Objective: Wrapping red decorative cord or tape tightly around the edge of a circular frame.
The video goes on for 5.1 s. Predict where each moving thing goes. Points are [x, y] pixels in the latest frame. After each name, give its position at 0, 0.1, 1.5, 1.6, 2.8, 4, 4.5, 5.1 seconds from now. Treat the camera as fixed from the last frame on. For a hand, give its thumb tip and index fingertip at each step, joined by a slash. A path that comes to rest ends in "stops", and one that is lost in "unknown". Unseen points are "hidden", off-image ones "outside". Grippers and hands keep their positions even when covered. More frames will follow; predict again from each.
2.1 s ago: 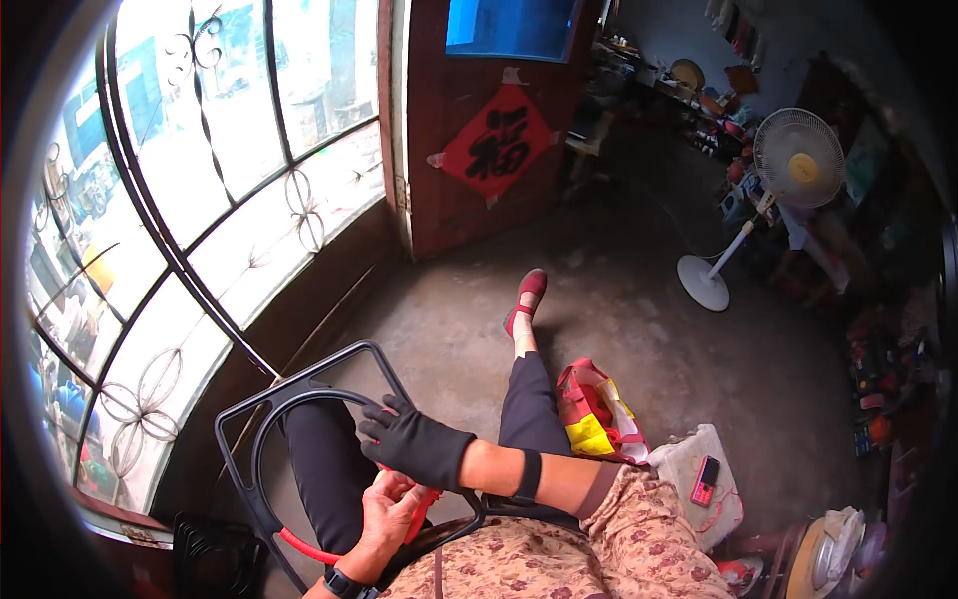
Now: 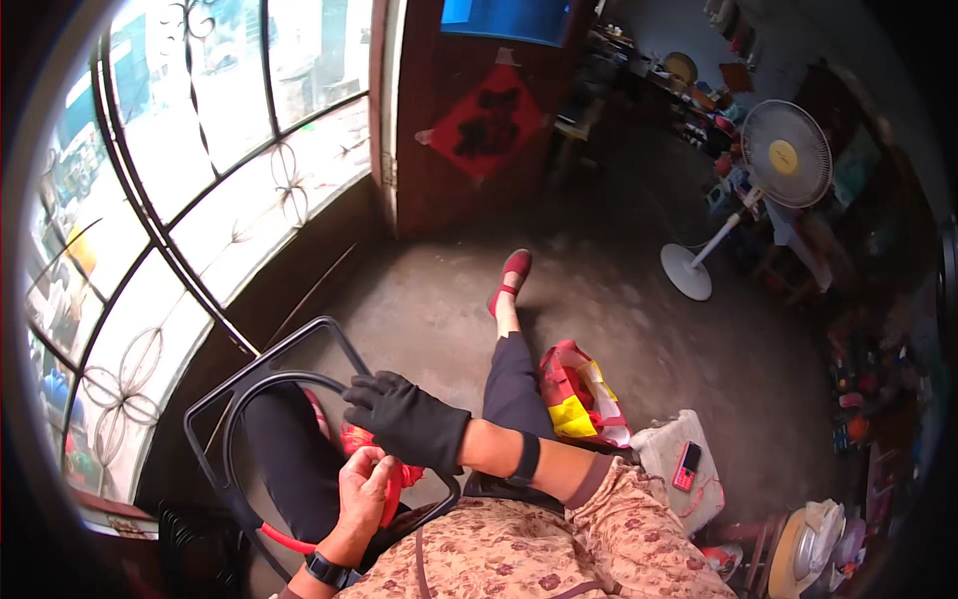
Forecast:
bundle of red cord: [371, 449] [402, 485] [368, 414] [358, 417] [609, 373] [414, 479] [527, 406] [515, 325]
right hand: [375, 439]/[354, 415] [399, 466]/[375, 445] [416, 398]/[392, 375] [396, 410]/[373, 394] [604, 360]/[576, 365] [425, 452]/[395, 439] [532, 401]/[503, 398] [519, 320]/[516, 298]

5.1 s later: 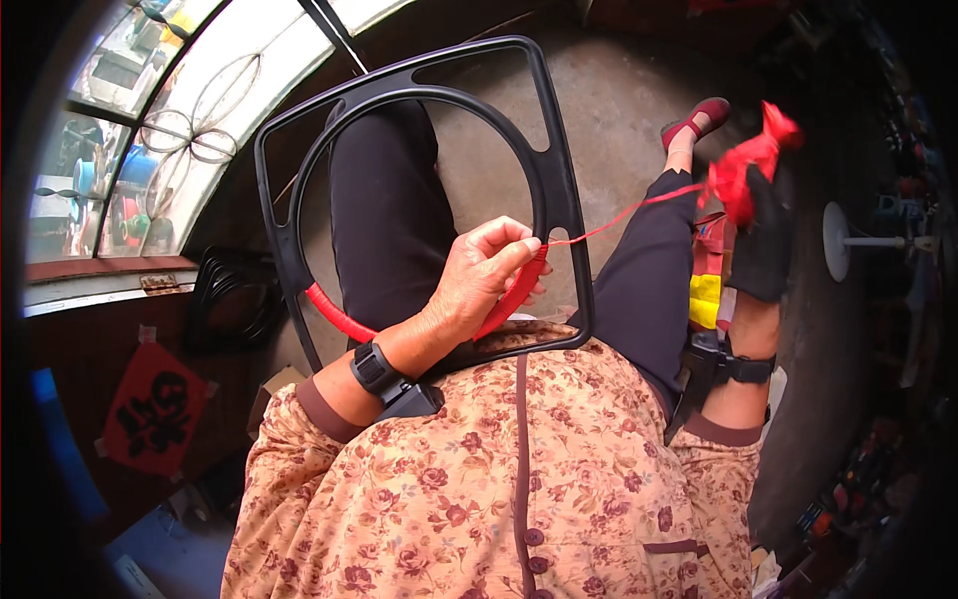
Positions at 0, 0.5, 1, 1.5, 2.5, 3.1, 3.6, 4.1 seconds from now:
bundle of red cord: [745, 168] [488, 187] [551, 276] [760, 285] [486, 155] [563, 278] [741, 288] [766, 289]
left hand: [533, 244]/[534, 247] [535, 251]/[525, 243] [531, 235]/[535, 245] [528, 234]/[534, 240] [529, 246]/[531, 226] [528, 236]/[538, 246] [529, 263]/[540, 275] [530, 245]/[535, 247]
right hand: [760, 166]/[756, 140] [501, 201]/[487, 179] [570, 282]/[553, 242] [792, 223]/[767, 193] [500, 214]/[481, 200] [573, 289]/[562, 245] [755, 263]/[723, 249] [797, 282]/[779, 253]

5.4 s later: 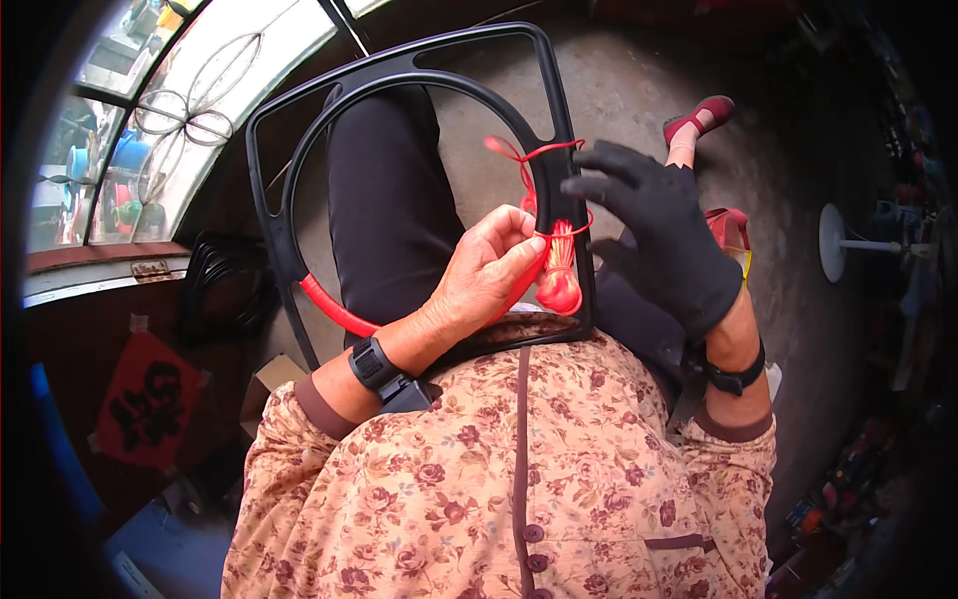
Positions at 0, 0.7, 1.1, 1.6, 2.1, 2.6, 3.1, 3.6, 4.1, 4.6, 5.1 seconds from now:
black plastic frame with circular ring: [415, 204] [441, 191] [424, 199] stops
bundle of red cord: [557, 267] [815, 308] [789, 247] [514, 117] [552, 278] [783, 269] [844, 282] [657, 91] [486, 171] [555, 251] [566, 261]
left hand: [544, 239]/[542, 236] [546, 227]/[553, 237] [539, 223]/[540, 224] [544, 240]/[541, 224] [550, 230]/[547, 230] [533, 221]/[537, 228] [530, 216]/[534, 217] [539, 227]/[539, 230] [541, 231]/[538, 234] [545, 226]/[547, 233] [549, 224]/[551, 232]
right hand: [596, 233]/[572, 183] [699, 105]/[694, 89] [787, 231]/[799, 208] [516, 183]/[504, 171] [589, 266]/[577, 227] [779, 267]/[754, 238] [840, 239]/[824, 218] [676, 139]/[686, 95] [513, 185]/[482, 153] [595, 282]/[575, 237] [580, 274]/[565, 232]

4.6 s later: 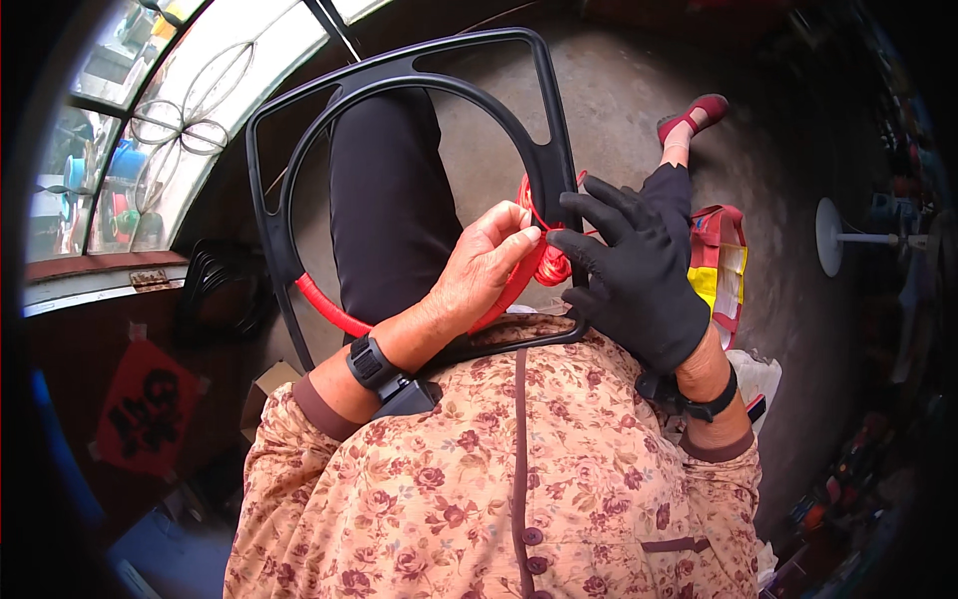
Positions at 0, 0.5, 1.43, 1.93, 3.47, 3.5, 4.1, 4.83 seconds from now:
bundle of red cord: [548, 252] [558, 262] [772, 271] [518, 149] [551, 259] [550, 263] [739, 278] [780, 237]
left hand: [537, 227]/[540, 234] [541, 225]/[543, 233] [516, 217]/[525, 224] [534, 230]/[534, 236] [539, 227]/[543, 234] [540, 228]/[543, 235] [534, 228]/[544, 235] [533, 221]/[536, 228]
right hand: [588, 282]/[567, 237] [573, 274]/[557, 232] [649, 52]/[649, 43] [571, 159]/[556, 117] [588, 288]/[579, 231] [584, 290]/[574, 236] [758, 249]/[723, 221] [799, 220]/[779, 195]

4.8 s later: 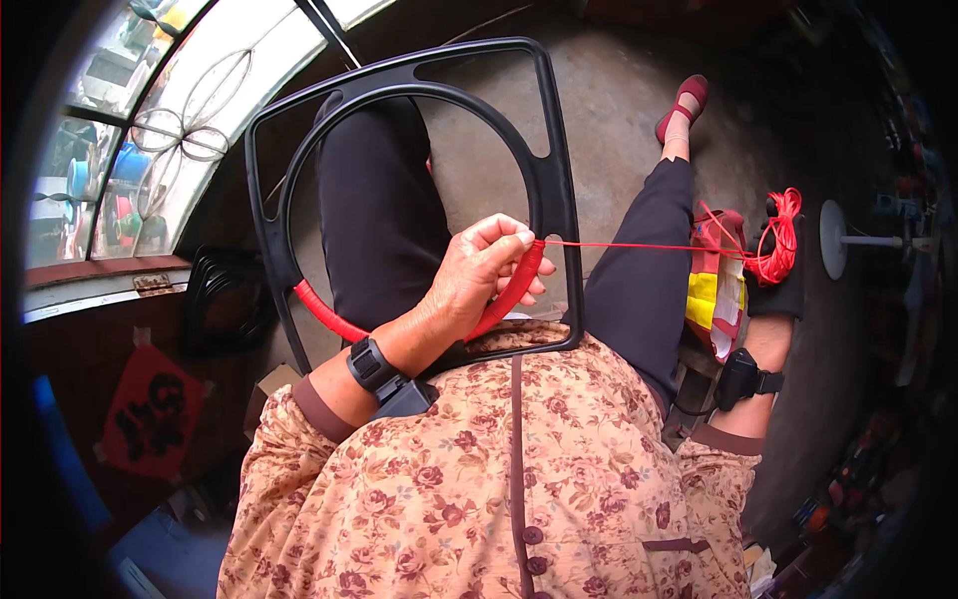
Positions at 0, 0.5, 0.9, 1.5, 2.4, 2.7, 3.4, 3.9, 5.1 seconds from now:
black plastic frame with circular ring: [412, 216] [416, 221] [402, 215] [409, 218] [441, 203] [405, 215] [412, 219] [410, 216] [396, 220]
bundle of red cord: [778, 243] [789, 221] [813, 223] [816, 220] [817, 303] [770, 191] [479, 181] [499, 208] [846, 262]
left hand: [525, 230]/[529, 237] [531, 246]/[529, 253] [502, 222]/[520, 233] [516, 223]/[529, 236] [526, 236]/[530, 241] [539, 235]/[533, 241] [526, 242]/[531, 240] [529, 243]/[531, 236] [517, 222]/[523, 227]
right hand: [799, 225]/[777, 200] [801, 206]/[790, 184] [823, 205]/[804, 178] [829, 199]/[807, 168] [771, 109]/[742, 84] [811, 187]/[783, 154] [521, 171]/[511, 161] [507, 184]/[474, 149] [834, 217]/[795, 179]

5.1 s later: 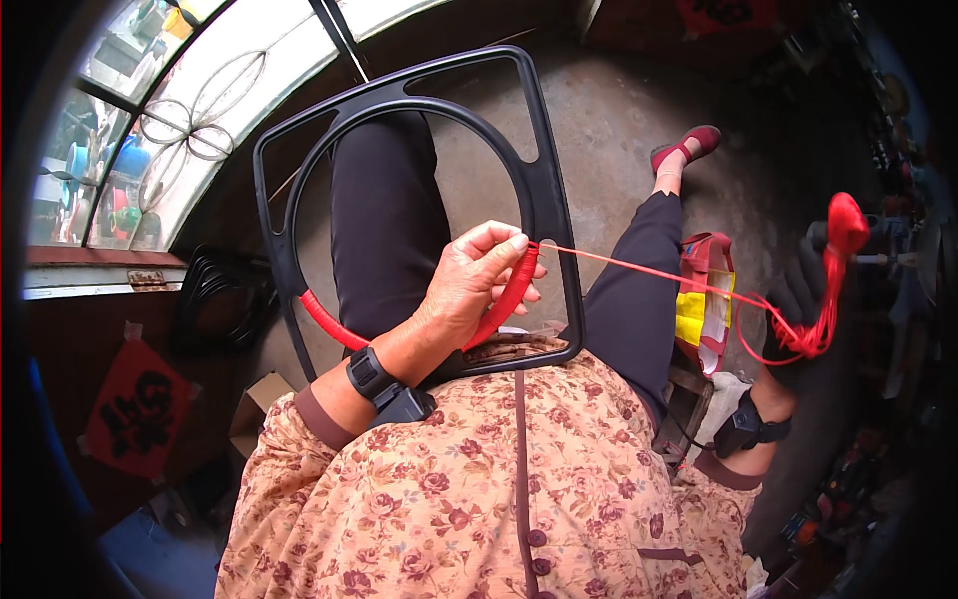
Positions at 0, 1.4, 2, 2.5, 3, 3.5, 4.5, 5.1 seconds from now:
black plastic frame with circular ring: [412, 228] [420, 212] [382, 190] [422, 188] [426, 197] [379, 213] [342, 256] [356, 249]
bundle of red cord: [831, 277] hidden [541, 267] [585, 208] [555, 259] [522, 206] [613, 291] [580, 200]
left hand: [528, 237]/[532, 242] [519, 218]/[537, 238] [377, 105]/[404, 130] [499, 274]/[490, 292] [521, 294]/[518, 299] [471, 265]/[468, 276] [437, 251]/[442, 266] [473, 264]/[481, 274]
right hand: [821, 237]/[785, 204] [547, 249]/[531, 242] [559, 283]/[555, 262] [628, 196]/[622, 187] [564, 196]/[503, 175] [575, 187]/[549, 176] [660, 238]/[627, 233] [599, 172]/[601, 161]

